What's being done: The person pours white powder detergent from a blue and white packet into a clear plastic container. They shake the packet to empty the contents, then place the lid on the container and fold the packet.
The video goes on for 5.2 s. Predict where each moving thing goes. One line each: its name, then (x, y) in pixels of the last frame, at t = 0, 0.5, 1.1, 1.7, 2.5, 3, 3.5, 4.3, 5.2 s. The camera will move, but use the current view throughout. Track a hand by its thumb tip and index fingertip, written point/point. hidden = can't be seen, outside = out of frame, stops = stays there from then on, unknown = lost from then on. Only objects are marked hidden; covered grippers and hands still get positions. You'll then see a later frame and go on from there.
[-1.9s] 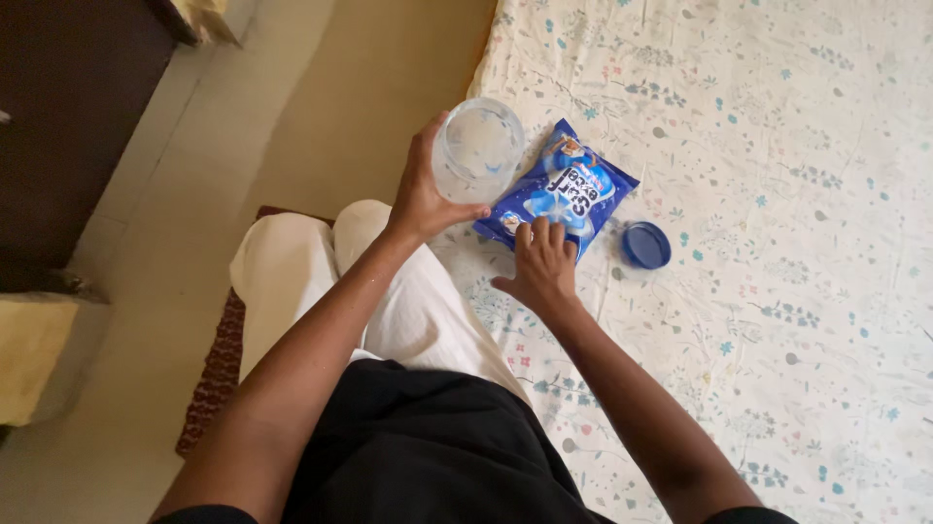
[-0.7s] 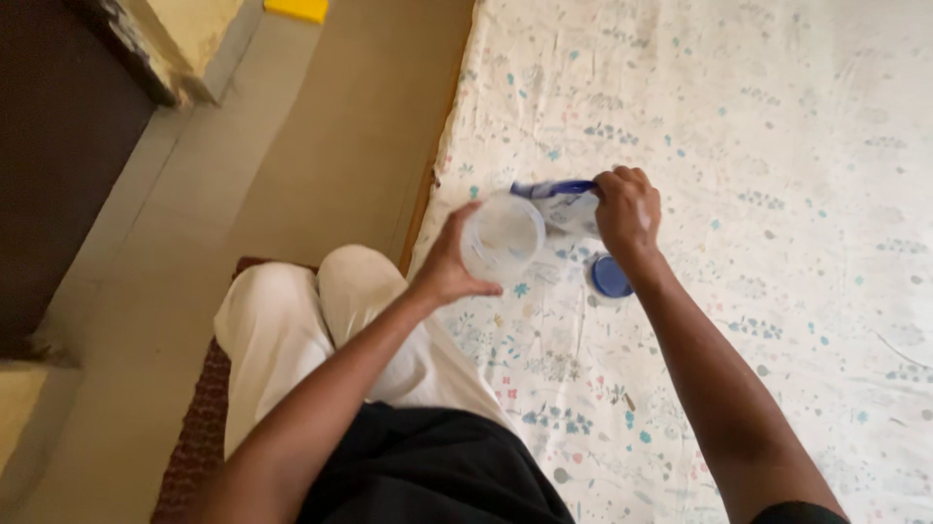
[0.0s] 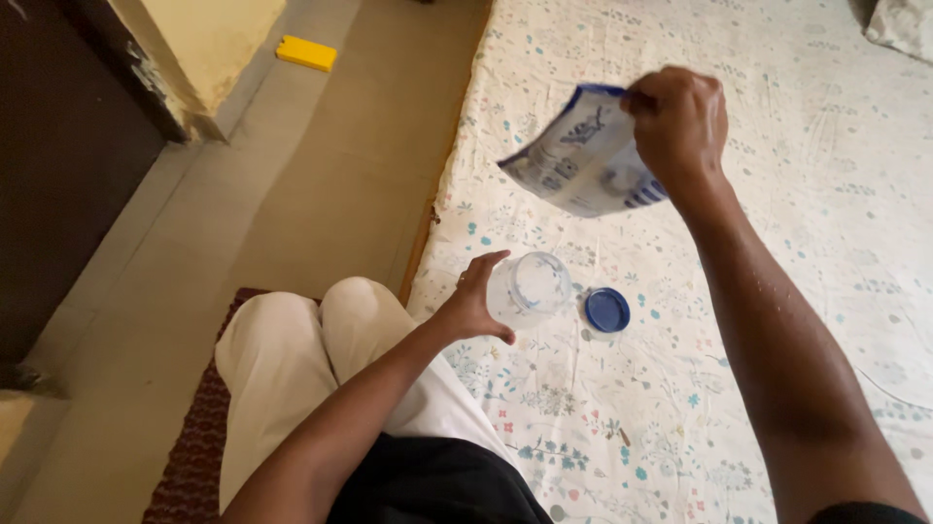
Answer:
blue and white detergent packet: (586, 157) (411, 105) (445, 137) (468, 182) (494, 194) (528, 177) (558, 177) (581, 173) (598, 181)
left hand: (515, 343)/(506, 253) (374, 208)/(386, 185) (403, 222)/(418, 178) (411, 234)/(413, 199) (438, 215)/(425, 170) (492, 203)/(477, 141) (547, 189)/(517, 126) (580, 162)/(537, 117) (616, 162)/(556, 123)
right hand: (642, 93)/(630, 94) (450, 11)/outside (502, 55)/(505, 44) (575, 180)/(573, 160) (565, 256)/(570, 256) (575, 258)/(582, 268) (582, 261)/(582, 260) (579, 258)/(594, 238) (598, 258)/(596, 229)

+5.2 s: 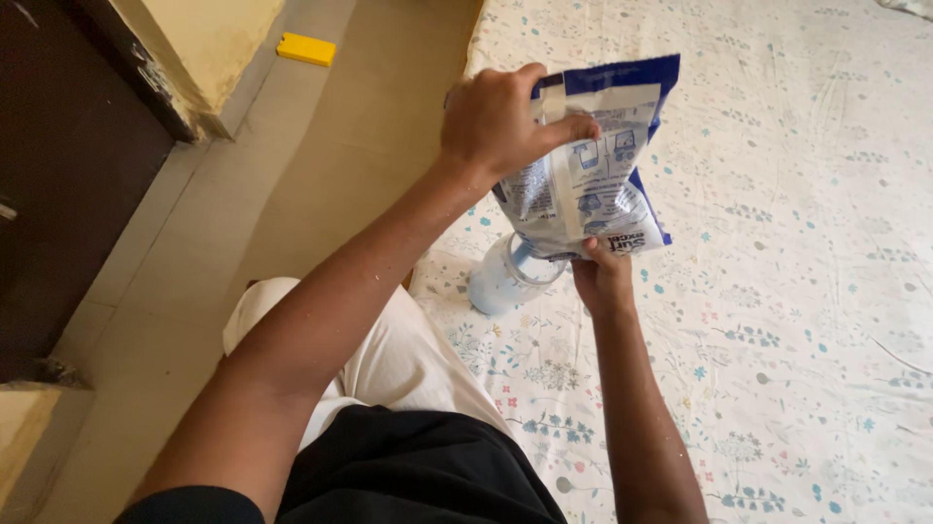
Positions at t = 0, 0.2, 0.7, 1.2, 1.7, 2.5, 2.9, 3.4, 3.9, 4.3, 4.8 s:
blue and white detergent packet: (586, 160) (590, 162) (582, 153) (566, 139) (566, 144) (564, 147) (559, 151) (557, 149) (562, 147) (595, 155) (579, 156)
left hand: (600, 139)/(541, 102) (606, 143)/(547, 102) (538, 205)/(525, 158) (518, 164)/(526, 163) (520, 166)/(537, 167) (555, 214)/(549, 177) (553, 204)/(545, 177) (544, 194)/(537, 168) (550, 197)/(543, 171) (522, 163)/(555, 158) (519, 167)/(542, 153)
right hand: (588, 239)/(587, 210) (597, 238)/(596, 213) (611, 231)/(600, 204) (593, 226)/(599, 205) (584, 223)/(585, 205) (589, 227)/(602, 209) (588, 230)/(601, 210) (597, 243)/(596, 205) (582, 227)/(593, 203) (609, 222)/(610, 204) (641, 243)/(607, 208)

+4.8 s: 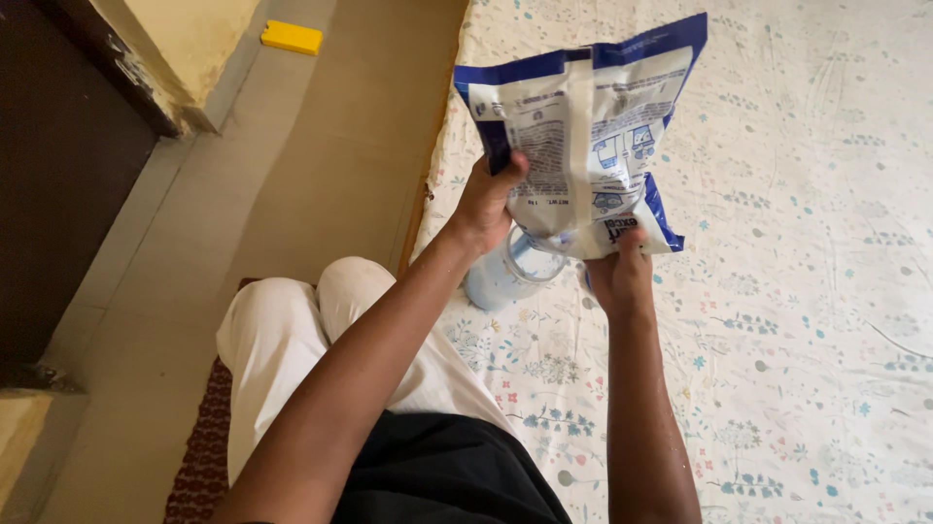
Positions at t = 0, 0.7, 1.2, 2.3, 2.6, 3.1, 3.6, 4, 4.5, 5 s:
blue and white detergent packet: (579, 146) (571, 134) (576, 161) (563, 142) (558, 144) (558, 135) (551, 144) (573, 151) (572, 159) (554, 142)
left hand: (518, 160)/(540, 143) (475, 122)/(525, 107) (514, 146)/(545, 130) (556, 207)/(550, 171) (548, 196)/(538, 164) (565, 222)/(557, 181) (561, 220)/(551, 179) (547, 208)/(543, 174) (531, 161)/(542, 150) (502, 135)/(515, 131)
right hand: (643, 234)/(606, 198) (669, 230)/(637, 189) (616, 218)/(605, 198) (600, 232)/(603, 195) (570, 245)/(590, 206) (583, 217)/(596, 199) (578, 233)/(585, 206) (594, 236)/(597, 210) (612, 214)/(593, 194) (643, 204)/(621, 184)

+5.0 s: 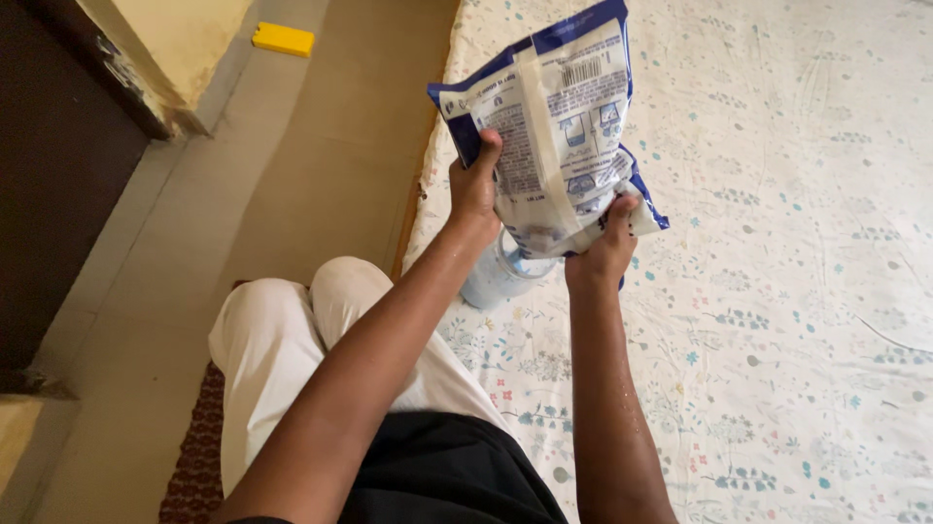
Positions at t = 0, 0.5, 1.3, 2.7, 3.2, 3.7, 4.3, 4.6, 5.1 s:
blue and white detergent packet: (545, 140) (561, 140) (561, 138) (559, 157) (565, 154) (559, 140) (569, 156) (552, 142) (558, 149)
left hand: (492, 134)/(506, 130) (552, 217)/(548, 168) (548, 216)/(541, 160) (503, 182)/(520, 166) (504, 158)/(517, 146) (463, 143)/(512, 121) (544, 173)/(543, 155) (493, 134)/(507, 124) (508, 142)/(524, 136)
right hand: (634, 200)/(613, 181) (639, 190)/(613, 172) (570, 226)/(583, 201) (591, 231)/(593, 209) (645, 225)/(605, 190) (682, 224)/(638, 172) (652, 223)/(609, 185) (673, 228)/(634, 178) (654, 219)/(612, 178)

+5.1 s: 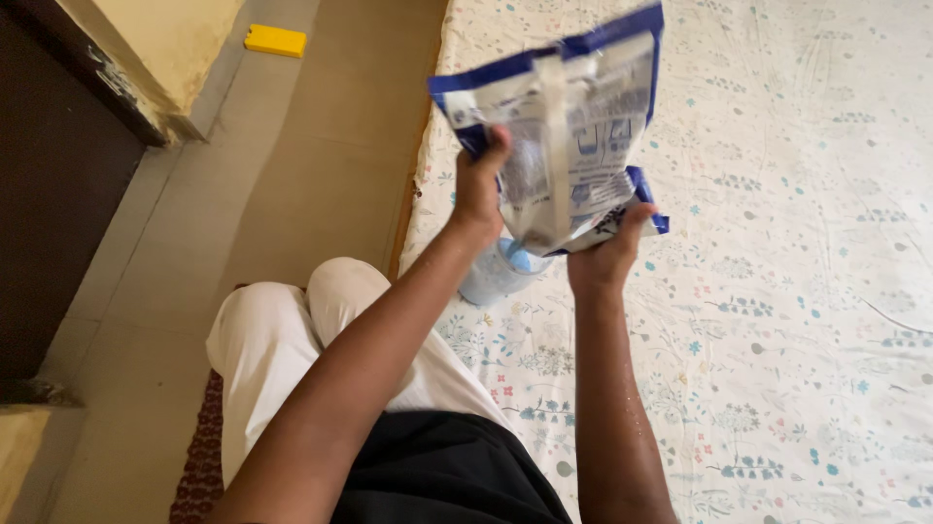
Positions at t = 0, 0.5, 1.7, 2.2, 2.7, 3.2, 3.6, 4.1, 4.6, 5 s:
blue and white detergent packet: (555, 141) (566, 156) (536, 134) (546, 131) (571, 158) (571, 160) (553, 177) (529, 159) (568, 161) (565, 133)
left hand: (504, 134)/(521, 128) (515, 138)/(530, 138) (461, 122)/(497, 122) (443, 105)/(488, 101) (474, 127)/(525, 132) (485, 120)/(518, 147) (536, 220)/(531, 198) (520, 202)/(514, 189) (535, 199)/(534, 192) (540, 168)/(537, 178)
right hand: (654, 211)/(612, 169) (635, 208)/(607, 179) (659, 215)/(612, 177) (670, 212)/(630, 177) (633, 203)/(612, 184) (639, 203)/(617, 188) (603, 238)/(582, 212) (605, 221)/(573, 204) (645, 212)/(613, 190) (672, 209)/(645, 188)

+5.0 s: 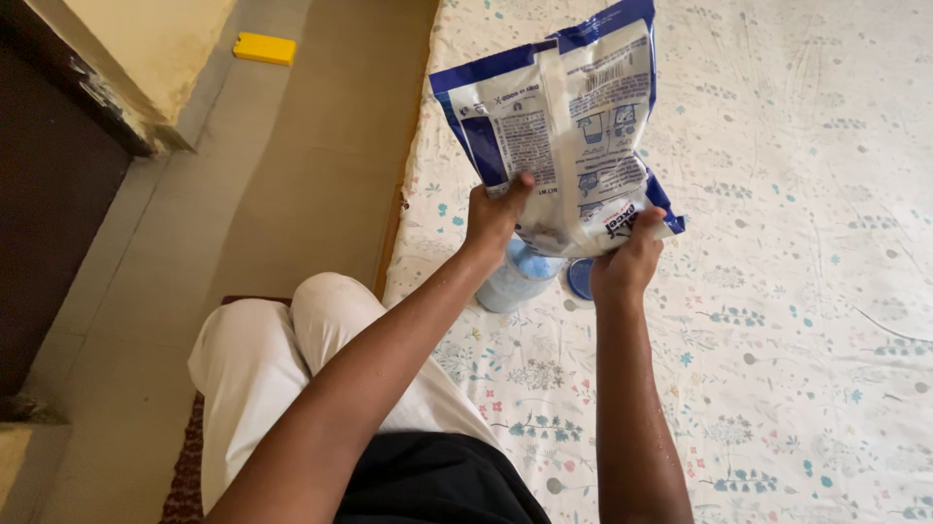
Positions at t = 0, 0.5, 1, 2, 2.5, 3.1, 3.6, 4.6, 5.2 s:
blue and white detergent packet: (557, 138) (583, 149) (542, 139) (562, 134) (568, 123) (566, 124) (555, 115) (557, 124) (553, 117)
left hand: (532, 173)/(530, 183) (548, 169)/(544, 168) (522, 166)/(517, 159) (460, 128)/(499, 116) (542, 199)/(535, 174) (552, 214)/(553, 200) (541, 200)/(542, 187) stops
right hand: (663, 212)/(636, 191) (635, 197)/(619, 187) (660, 205)/(637, 192) (678, 210)/(649, 185) (688, 205)/(650, 168) (685, 202)/(650, 173) (675, 197)/(640, 167) (682, 197)/(648, 170) (680, 189)/(642, 165)

